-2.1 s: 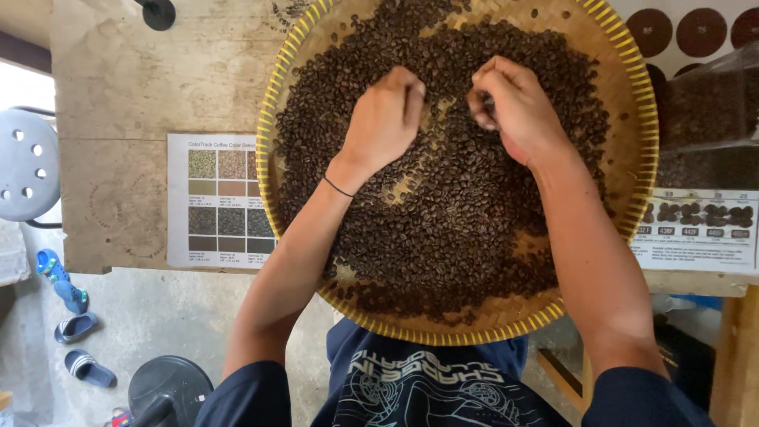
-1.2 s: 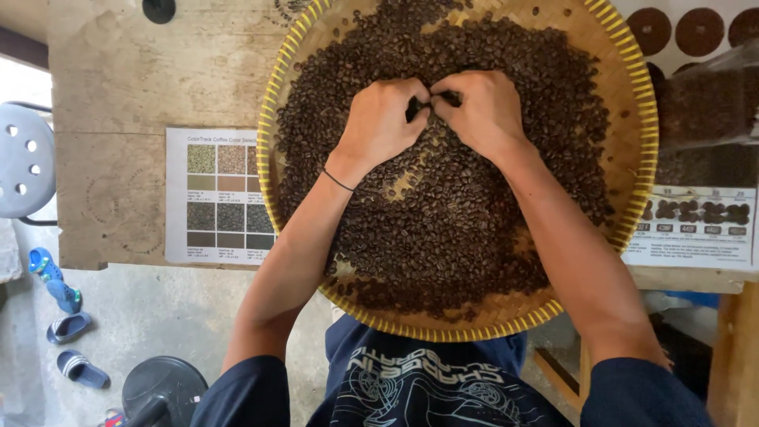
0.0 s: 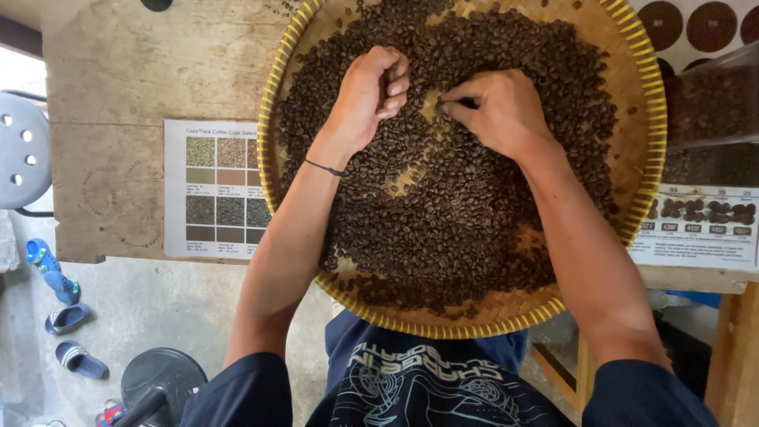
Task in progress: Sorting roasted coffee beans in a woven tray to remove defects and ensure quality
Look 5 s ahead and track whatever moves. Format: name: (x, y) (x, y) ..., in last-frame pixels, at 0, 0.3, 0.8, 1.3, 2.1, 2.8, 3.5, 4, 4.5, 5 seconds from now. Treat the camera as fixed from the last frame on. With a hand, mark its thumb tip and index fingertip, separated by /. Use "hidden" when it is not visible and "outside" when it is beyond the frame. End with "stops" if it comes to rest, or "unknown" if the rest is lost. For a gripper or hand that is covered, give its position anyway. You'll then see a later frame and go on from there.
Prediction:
small handful of coffee beans: (385, 83) (391, 87) (399, 93) (406, 98) hidden hidden hidden hidden (396, 135) hidden
left hand: (398, 60)/(391, 78) (422, 75)/(435, 90) (434, 115)/(440, 117) (432, 102)/(422, 107) (403, 121)/(415, 120) (402, 86)/(398, 101) (399, 72)/(417, 100) (396, 86)/(418, 98) (410, 152)/(412, 154) (400, 154)/(400, 153)
right hand: (444, 107)/(445, 100) (451, 106)/(449, 101) (448, 117)/(447, 112) (449, 122)/(451, 112) (437, 122)/(434, 112) (444, 111)/(445, 101) (431, 125)/(421, 114) (419, 139)/(417, 129) (453, 91)/(445, 125) (442, 117)/(443, 132)

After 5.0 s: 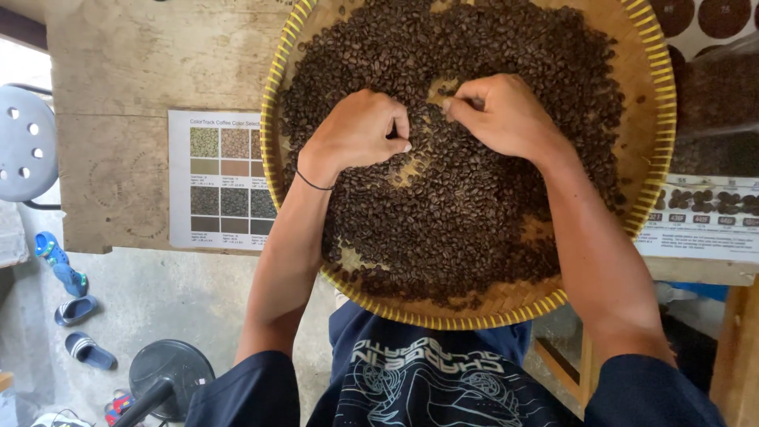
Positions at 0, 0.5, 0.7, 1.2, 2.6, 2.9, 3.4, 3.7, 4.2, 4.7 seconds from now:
small handful of coffee beans: hidden hidden hidden (483, 107) hidden (537, 113) (516, 97) (489, 111) (523, 125) (566, 162)
small handful of coffee beans: hidden hidden hidden hidden hidden hidden (444, 113) (462, 121) hidden hidden
left hand: (405, 145)/(404, 143) (394, 72)/(375, 94) (407, 77)/(385, 101) (419, 109)/(432, 116) (430, 140)/(428, 132) (421, 95)/(426, 108) (428, 67)/(467, 81) (431, 86)/(459, 96) (553, 128)/(523, 83) (578, 135)/(588, 46)
right hand: (447, 107)/(448, 122) (428, 135)/(428, 133) (431, 137)/(429, 133) (475, 89)/(473, 94) (490, 114)/(479, 114) (531, 97)/(533, 90) (550, 65)/(517, 65) (502, 89)/(470, 91) (514, 105)/(489, 82) (561, 105)/(569, 139)

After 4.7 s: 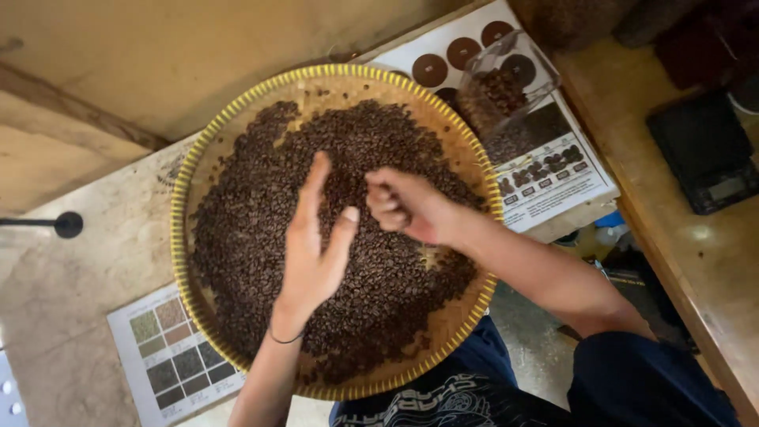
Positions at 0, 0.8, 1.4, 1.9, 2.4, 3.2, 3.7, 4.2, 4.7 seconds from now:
left hand: (352, 207)/(326, 154) (404, 276)/(402, 232) (318, 247)/(310, 212) (287, 247)/(246, 223) (319, 251)/(286, 215) (195, 240)/(192, 241) (213, 250)/(209, 248) (238, 258)/(238, 242) (223, 270)/(227, 265)
right hand: (369, 174)/(387, 193) (502, 58)/(483, 54) (338, 221)/(334, 165) (322, 279)/(305, 247) (318, 266)/(296, 232) (240, 222)/(237, 222) (216, 220)/(214, 213) (247, 237)/(240, 236) (229, 238)/(231, 233)

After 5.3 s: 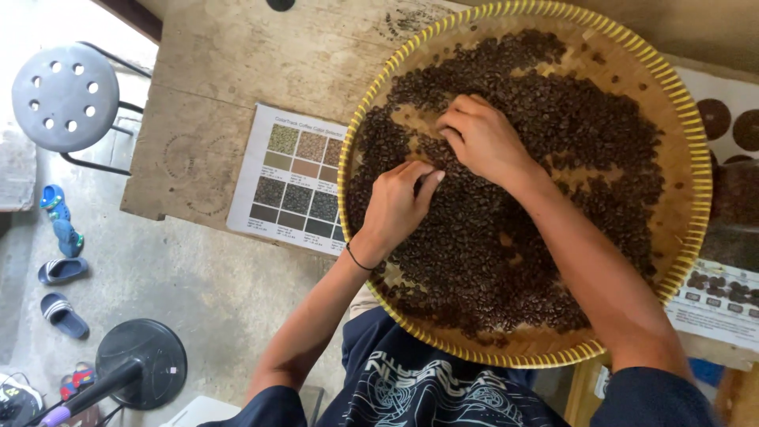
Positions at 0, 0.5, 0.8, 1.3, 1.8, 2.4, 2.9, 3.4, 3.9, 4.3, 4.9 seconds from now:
small handful of coffee beans: hidden (422, 180) (404, 185) hidden hidden (427, 132) hidden hidden hidden hidden hidden
left hand: (439, 174)/(437, 174) (424, 157)/(444, 161) (404, 160)/(424, 161) (395, 148)/(399, 140) (443, 149)/(450, 148) (436, 100)/(442, 116) (421, 120)/(435, 118) (440, 171)/(438, 166) (444, 177)/(427, 167) (443, 172)/(431, 162) (425, 124)/(425, 119)
right hand: (444, 132)/(443, 131) (439, 169)/(434, 159) (423, 129)/(413, 123) (437, 132)/(441, 133) (479, 144)/(474, 135) (459, 181)/(461, 177) (495, 158)/(500, 150) (546, 118)/(532, 109) (506, 155)/(506, 148) (515, 145)/(514, 139) (516, 153)/(510, 147)

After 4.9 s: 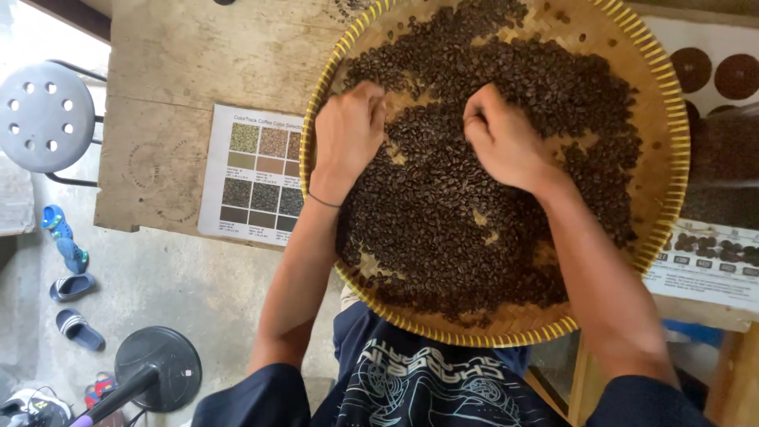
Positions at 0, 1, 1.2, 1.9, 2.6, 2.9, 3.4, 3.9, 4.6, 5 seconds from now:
small handful of coffee beans: hidden hidden hidden (407, 96) hidden hidden hidden hidden (408, 134) (406, 137)
left hand: (381, 107)/(381, 102) (402, 86)/(407, 83) (403, 89)/(408, 88) (411, 73)/(420, 76) (426, 83)/(414, 84) (419, 82)/(416, 104) (428, 105)/(442, 122) (430, 158)/(426, 154) (429, 108)/(415, 127) (424, 120)/(437, 123)
right hand: (474, 128)/(468, 123) (501, 124)/(488, 125) (499, 124)/(486, 123) (507, 116)/(493, 115) (496, 123)/(490, 126) (477, 157)/(478, 152) (462, 174)/(463, 161) (494, 145)/(489, 132) (452, 195)/(449, 181) (482, 144)/(480, 143)

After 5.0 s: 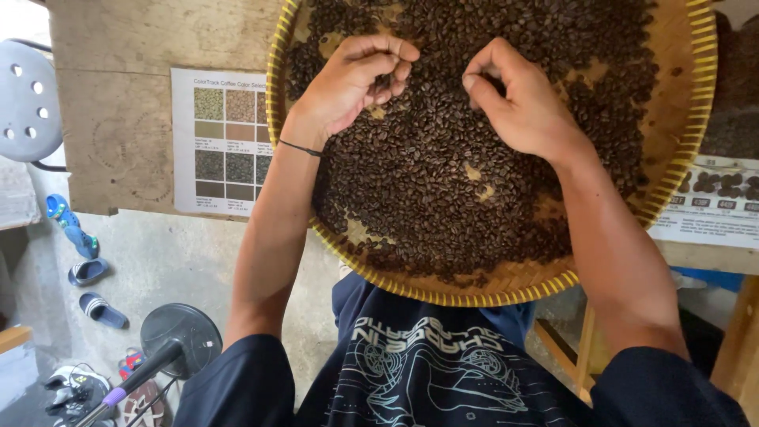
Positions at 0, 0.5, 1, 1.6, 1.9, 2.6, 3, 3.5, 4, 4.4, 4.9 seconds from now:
small handful of coffee beans: (381, 83) hidden hidden (316, 91) (325, 78) (330, 85) (330, 86) (340, 78) (429, 77) (429, 80) (429, 85)
left hand: (399, 61)/(415, 62) (375, 137)/(374, 131) (374, 137)/(358, 128) (316, 50)/(324, 76) (327, 60)/(339, 41) (332, 60)/(343, 49) (331, 64)/(345, 52) (343, 55)/(354, 48) (435, 45)/(458, 40) (428, 29)/(460, 32) (444, 62)/(468, 58)
right hand: (468, 82)/(466, 82) (478, 82)/(459, 96) (404, 160)/(390, 145) (384, 126)/(371, 119) (360, 129)/(354, 124) (372, 97)/(375, 100) (374, 112)/(372, 108) (378, 104)/(375, 105) (444, 57)/(417, 60) (504, 102)/(500, 90) (508, 87)/(515, 81)

